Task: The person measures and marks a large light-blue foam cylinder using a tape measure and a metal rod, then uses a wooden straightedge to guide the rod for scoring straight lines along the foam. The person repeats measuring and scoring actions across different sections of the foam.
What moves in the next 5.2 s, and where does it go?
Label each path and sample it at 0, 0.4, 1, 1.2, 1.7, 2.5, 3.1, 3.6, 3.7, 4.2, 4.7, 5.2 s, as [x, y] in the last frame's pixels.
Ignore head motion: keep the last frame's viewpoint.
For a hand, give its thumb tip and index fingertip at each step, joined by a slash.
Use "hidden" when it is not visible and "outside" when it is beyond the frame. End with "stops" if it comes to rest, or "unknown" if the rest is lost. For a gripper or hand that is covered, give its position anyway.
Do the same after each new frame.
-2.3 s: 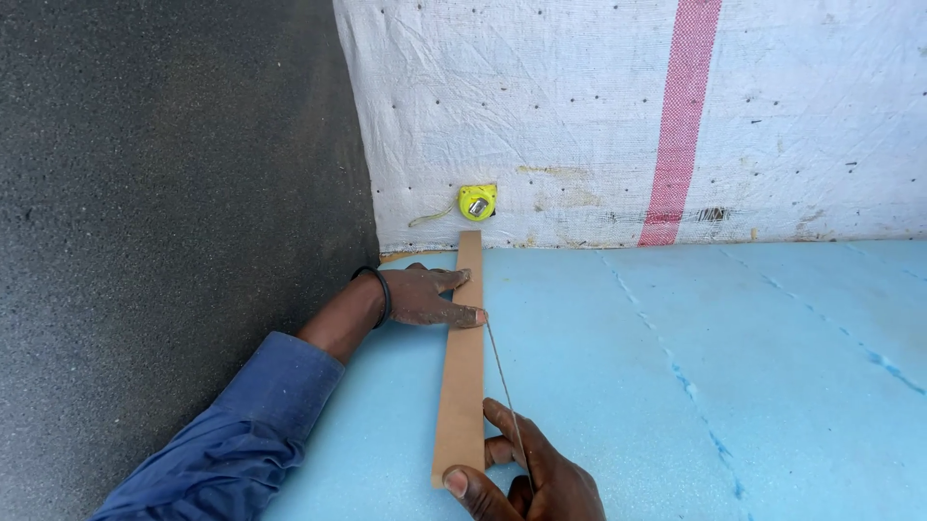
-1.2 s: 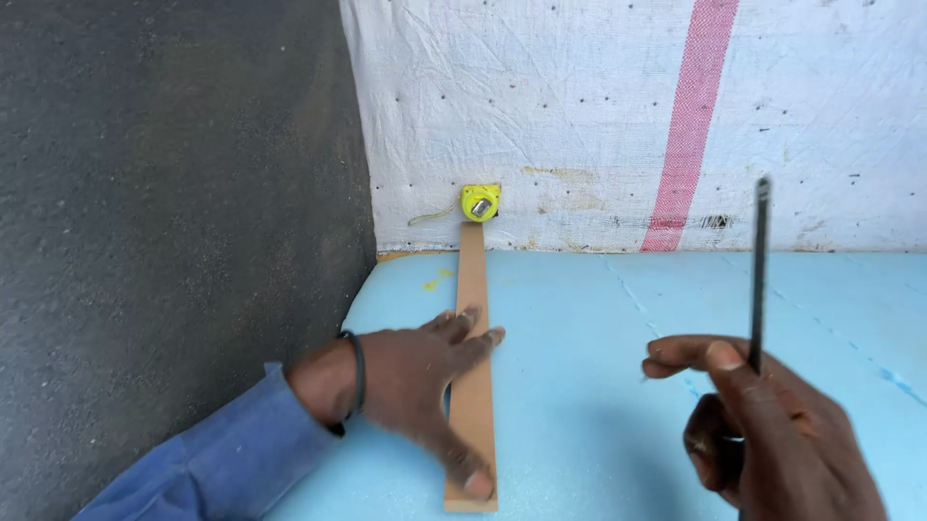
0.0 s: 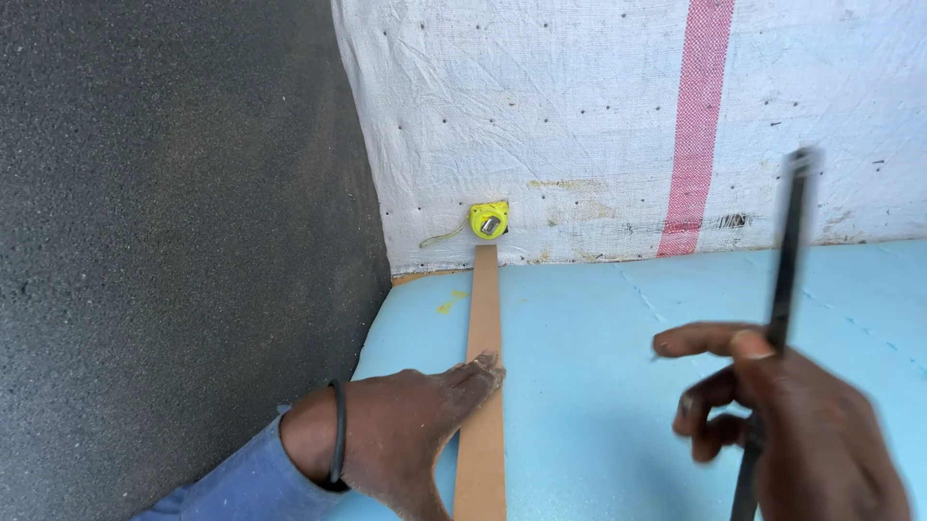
brown wooden straightedge: [484, 388] [479, 382] [467, 372] [463, 382] [471, 378] [476, 346] [462, 334] [399, 269] [415, 283] [443, 326] [468, 343] [472, 365]
thin flat metal rod (hacksaw blade): [775, 344] [783, 271] [767, 289] [764, 288] [714, 283] [555, 199] [652, 253] [644, 284] [630, 287] [621, 310] [648, 341] [674, 363]
left hand: outside/[503, 371] outside/[494, 384] [439, 514]/[464, 342] outside/[458, 359] outside/[474, 376] [478, 440]/[489, 383] [437, 415]/[461, 369] [377, 357]/[397, 255] [391, 380]/[409, 275] [429, 400]/[434, 345] [492, 430]/[499, 376] [496, 489]/[491, 398]
right hand: [756, 313]/[682, 311] [814, 239]/[720, 256] [782, 257]/[699, 271] [783, 258]/[698, 271] [721, 258]/[663, 265] [532, 199]/[527, 243] [613, 227]/[579, 261] [552, 265]/[538, 276] [534, 271]/[524, 277] [523, 294]/[511, 301] [596, 301]/[579, 293] [617, 312]/[593, 294]

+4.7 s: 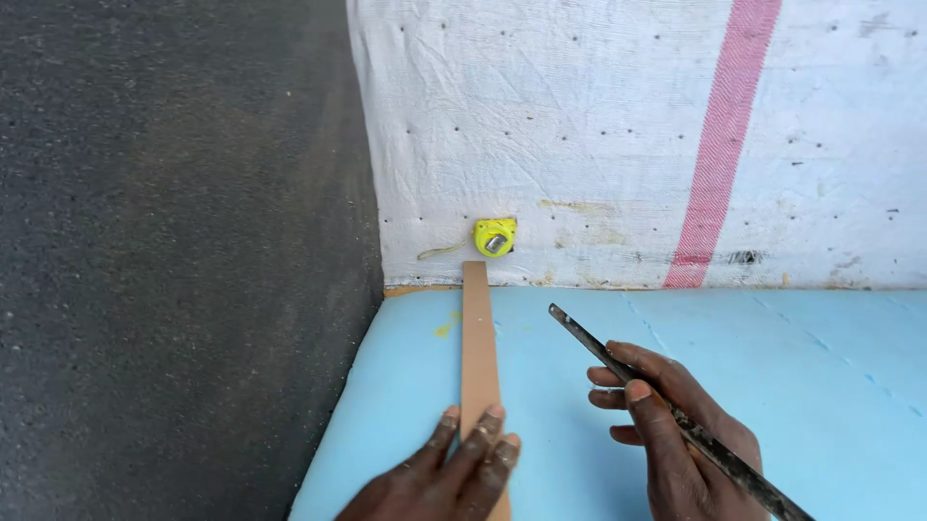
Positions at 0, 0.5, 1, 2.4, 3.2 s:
brown wooden straightedge: [481, 398] [490, 431] [492, 424] [490, 413] [491, 463]
thin flat metal rod (hacksaw blade): [681, 420] [711, 449] [704, 443] [545, 260] outside
left hand: [503, 499]/[513, 439] outside/[504, 462] outside/[500, 448] [494, 514]/[502, 443] outside/[504, 436]
right hand: [628, 371]/[604, 353] [653, 388]/[621, 358] [647, 386]/[617, 356] [522, 275]/[511, 281] [573, 481]/[540, 471]

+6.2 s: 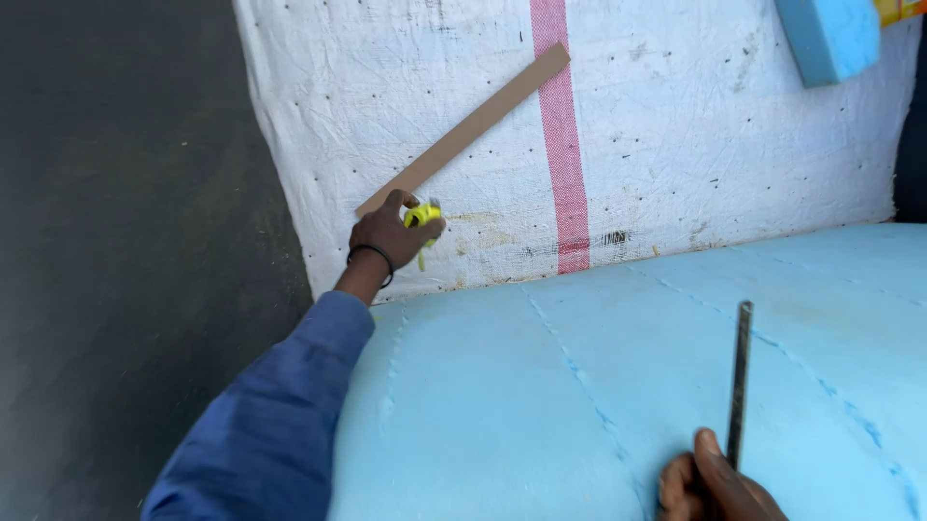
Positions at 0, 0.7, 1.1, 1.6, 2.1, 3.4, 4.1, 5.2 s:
thin flat metal rod (hacksaw blade): [734, 441] outside outside outside outside outside outside outside
yellow tape measure: [422, 217] outside outside outside outside [674, 496] outside outside
left hand: [442, 224]/[412, 210] outside outside outside outside [716, 511]/[718, 515] outside outside
right hand: [695, 427]/[667, 497] outside outside outside outside outside outside outside

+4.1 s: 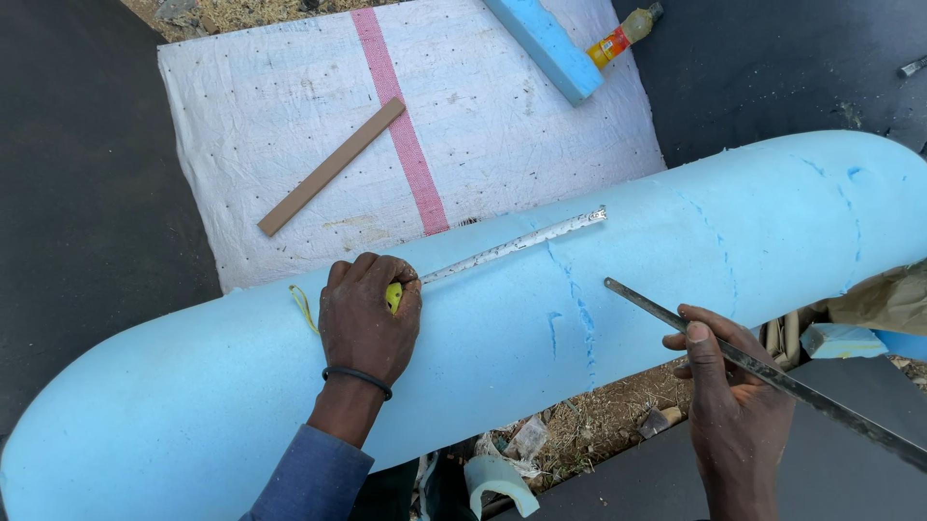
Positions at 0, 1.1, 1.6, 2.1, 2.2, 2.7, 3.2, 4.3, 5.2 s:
thin flat metal rod (hacksaw blade): [760, 369] [772, 305] [773, 321] [793, 249] [799, 254] [862, 415] [883, 457] [811, 234] [796, 227]
yellow tape measure: [392, 297] [388, 299] [409, 285] [409, 287] [407, 287] [542, 236] [553, 230] [570, 231] [676, 178]
left hand: [411, 288]/[411, 286] [409, 288]/[406, 286] [430, 278]/[429, 280] [429, 279]/[429, 281] [429, 279]/[429, 283] [551, 232]/[555, 232] [560, 229]/[568, 228] [580, 231]/[581, 228] [688, 179]/[686, 176]
right hand: [697, 329]/[687, 308] [708, 265]/[688, 242] [714, 275]/[696, 252] [702, 220]/[683, 216] [722, 231]/[702, 227] [829, 378]/[794, 361] [857, 425]/[826, 401] [820, 211]/[842, 215] [801, 204]/[834, 205]

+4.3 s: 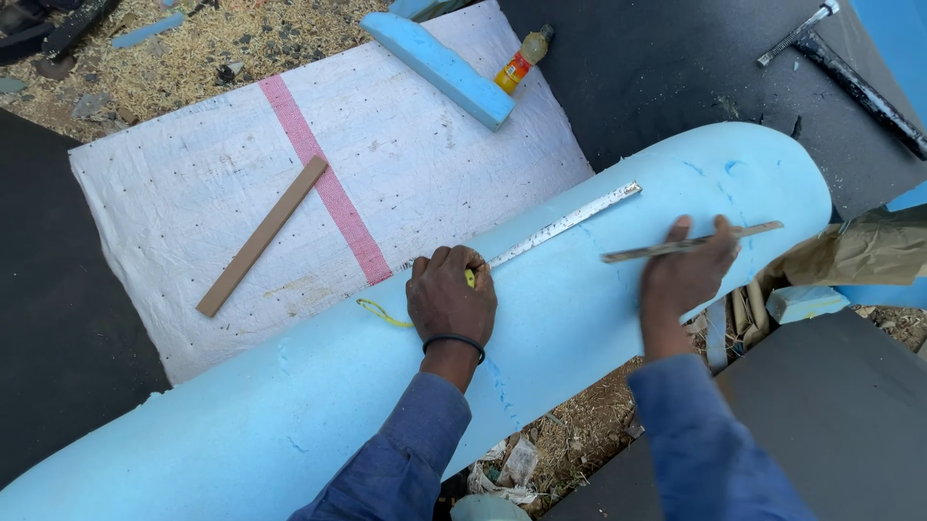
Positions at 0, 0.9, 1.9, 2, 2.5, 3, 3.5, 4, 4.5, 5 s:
thin flat metal rod (hacksaw blade): [692, 242] [679, 237] [682, 237] [684, 236] [715, 308] [532, 460] [506, 399] [604, 470] [601, 493] outside
yellow tape measure: [469, 278] [563, 206] [472, 242] [412, 273] [221, 414] [148, 478] [131, 481] [231, 506] outside [243, 517]
left hand: [480, 275]/[479, 273] [575, 206]/[571, 203] [494, 235]/[490, 239] [436, 262]/[433, 270] [250, 394]/[246, 402] [178, 452]/[177, 459] [166, 455]/[165, 459] [259, 473]/[256, 468] [266, 490]/[262, 485] [265, 484]/[259, 484]
right hand: [692, 221]/[718, 218] [678, 214]/[710, 209] [679, 215]/[710, 213] [680, 215]/[711, 214] [702, 270]/[708, 237] [477, 436]/[480, 397] [473, 397]/[509, 331] [579, 454]/[599, 411] outside/[582, 428] outside/[482, 510]

